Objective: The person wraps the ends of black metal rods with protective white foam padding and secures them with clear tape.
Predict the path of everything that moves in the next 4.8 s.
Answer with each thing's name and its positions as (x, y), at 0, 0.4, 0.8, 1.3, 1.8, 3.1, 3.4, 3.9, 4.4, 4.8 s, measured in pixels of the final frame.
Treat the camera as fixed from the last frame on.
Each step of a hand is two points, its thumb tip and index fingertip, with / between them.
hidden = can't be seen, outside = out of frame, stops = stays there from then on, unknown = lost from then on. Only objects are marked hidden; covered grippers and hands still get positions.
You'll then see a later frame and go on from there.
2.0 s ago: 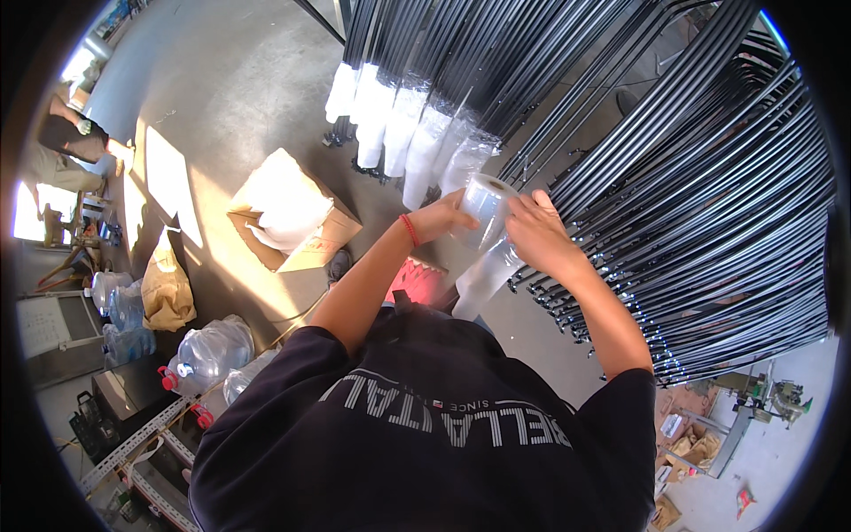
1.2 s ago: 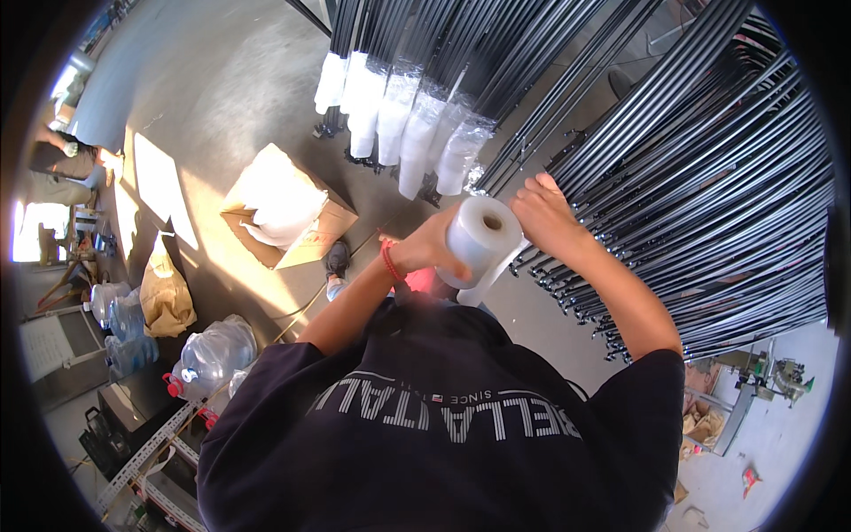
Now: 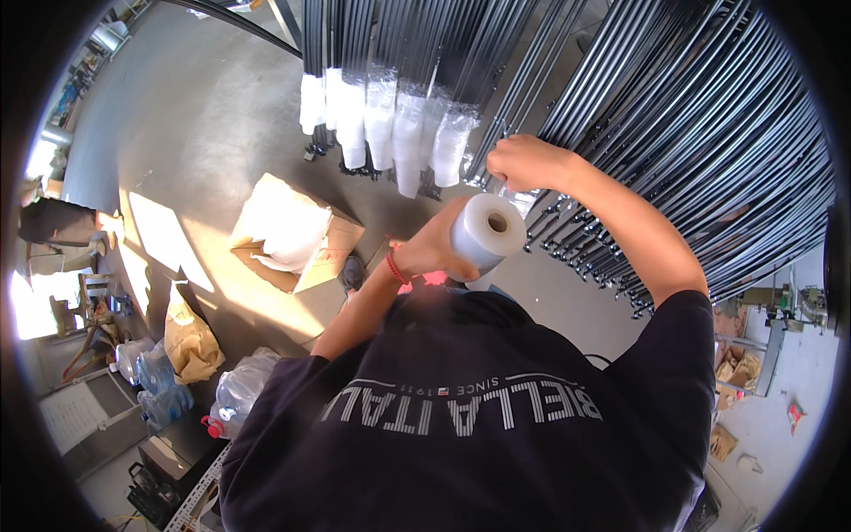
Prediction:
roll of clear wrapping tape: (488, 233) (458, 205) (486, 228) (502, 206) (539, 221) (490, 155) (483, 170) (467, 174) (466, 171) (448, 178)
black rod bundle with foam-wrapped end: (585, 93) (584, 75) (590, 55) (581, 63) (599, 87) (577, 101) (594, 87) (597, 72) (600, 67) (571, 71)
left hand: (476, 274)/(485, 206) (451, 251)/(465, 201) (471, 274)/(489, 200) (509, 249)/(488, 186) (530, 256)/(521, 201) (511, 190)/(503, 186) (488, 195)/(469, 150) (472, 189)/(474, 152) (468, 192)/(469, 155) (451, 207)/(447, 162)
right hand: (512, 176)/(510, 175) (503, 177)/(495, 158) (503, 172)/(503, 173) (512, 247)/(526, 208) (513, 234)/(559, 211) (496, 180)/(487, 174) (473, 183)/(464, 178) (473, 173)/(464, 170) (501, 212)/(498, 203) (493, 192)/(483, 180)

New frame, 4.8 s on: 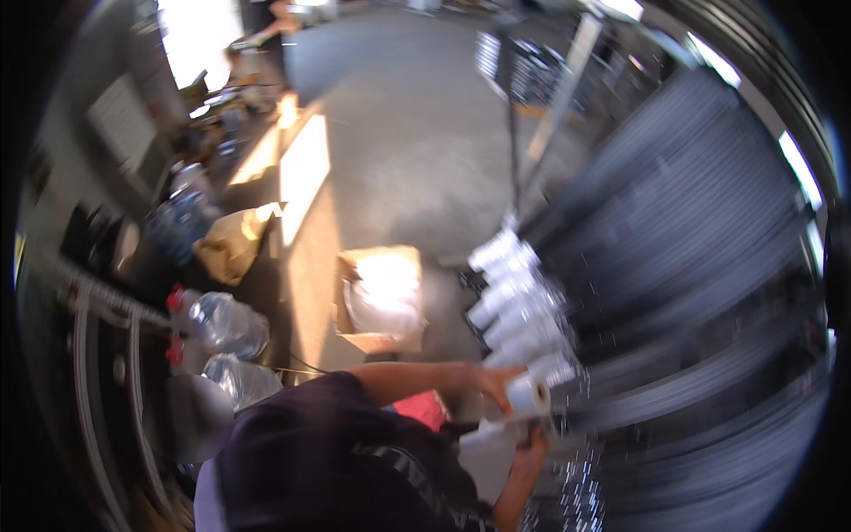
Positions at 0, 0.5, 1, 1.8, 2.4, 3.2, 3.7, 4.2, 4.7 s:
roll of clear wrapping tape: (527, 396) (524, 407) (528, 391) (493, 380) (530, 414) (516, 410) (608, 443) (674, 418) (702, 383)
black rod bundle with foam-wrapped end: (658, 392) (643, 402) (638, 399) (657, 412) (672, 406) (651, 390) (675, 379) (726, 347) (712, 310)
left hand: (512, 416)/(535, 385) (518, 431)/(515, 394) (523, 414)/(522, 376) (489, 403)/(481, 365) (519, 439)/(527, 398) (517, 428)/(509, 394) (587, 462)/(613, 423) (663, 432)/(688, 394) (696, 396)/(715, 362)
right hand: (537, 427)/(539, 414) (539, 433)/(540, 405) (544, 432)/(542, 404) (561, 439)/(555, 426) (590, 425)/(592, 419) (600, 399)/(603, 392) (755, 353)/(748, 340) (797, 316)/(792, 309) (796, 263)/(790, 258)

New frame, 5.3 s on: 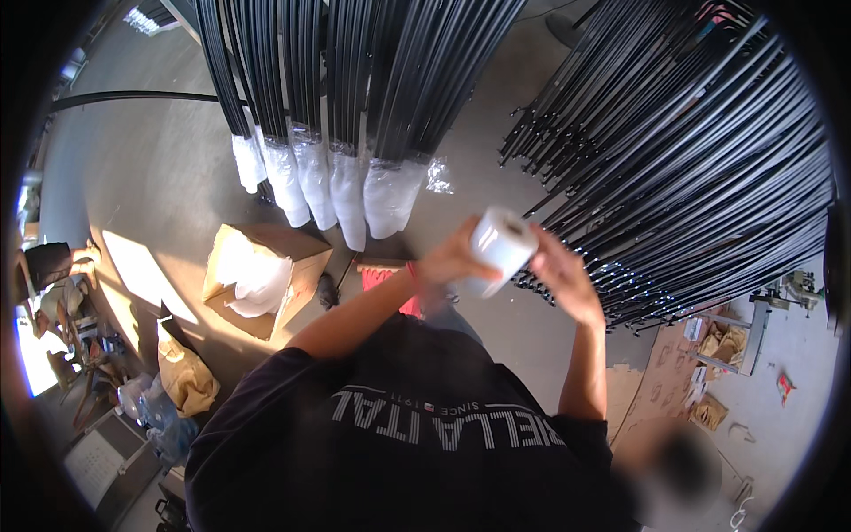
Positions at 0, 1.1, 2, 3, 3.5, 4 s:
roll of clear wrapping tape: (500, 249) (390, 294) stops
white foam sheet: hidden (264, 284) (264, 291) (547, 311) (564, 213) (577, 217)
bunch of bare black rods: hidden hidden hidden (627, 125) (659, 48) (680, 55)
left hand: (499, 278)/(503, 222) (362, 319)/(364, 314) (260, 312)/(252, 305) (617, 159)/(583, 108) (628, 125)/(622, 121) (645, 153)/(645, 139)
right hand: (538, 256)/(535, 229) (382, 305)/(397, 288) (282, 316)/(277, 312) (580, 299)/(579, 283) (612, 184)/(614, 171) (617, 174)/(614, 170)

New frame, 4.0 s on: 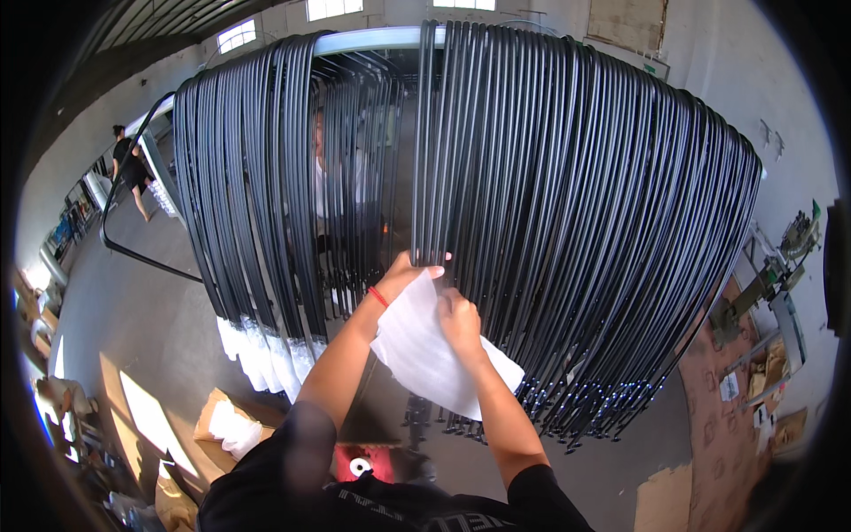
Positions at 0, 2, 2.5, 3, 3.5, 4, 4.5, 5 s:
white foam sheet: (428, 348) (385, 430) (409, 443) (409, 455) (413, 478) (409, 479) (396, 481) (391, 476)
bunch of bare black rods: (431, 173) (375, 286) (385, 317) (384, 323) (387, 353) (387, 358) (388, 361) (395, 364)
left hand: (440, 269)/(444, 258) (374, 368)/(380, 364) (374, 398)/(383, 386) (376, 392)/(392, 386) (391, 411)/(406, 399) (392, 411)/(396, 406) (373, 391)/(410, 402) (381, 389)/(415, 397)
right hand: (440, 299)/(444, 297) (368, 393)/(369, 377) (392, 402)/(380, 390) (392, 421)/(392, 395) (402, 447)/(405, 437) (394, 446)/(403, 438) (390, 443)/(392, 434) (385, 439)/(389, 442)

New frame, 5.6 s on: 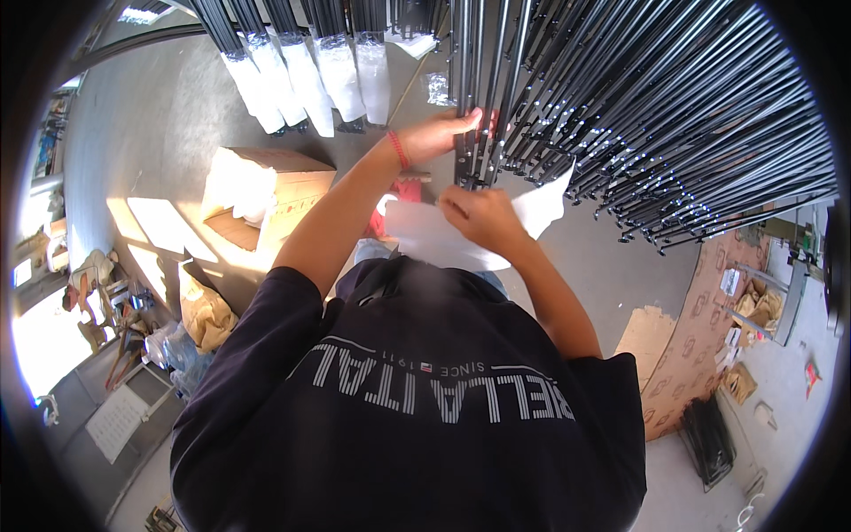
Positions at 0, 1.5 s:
white foam sheet: (455, 235) (473, 223)
bunch of bare black rods: (488, 73) (464, 28)
left hand: (478, 112)/(500, 121) (454, 135)/(464, 130)
right hand: (447, 203)/(454, 204) (478, 170)/(489, 164)

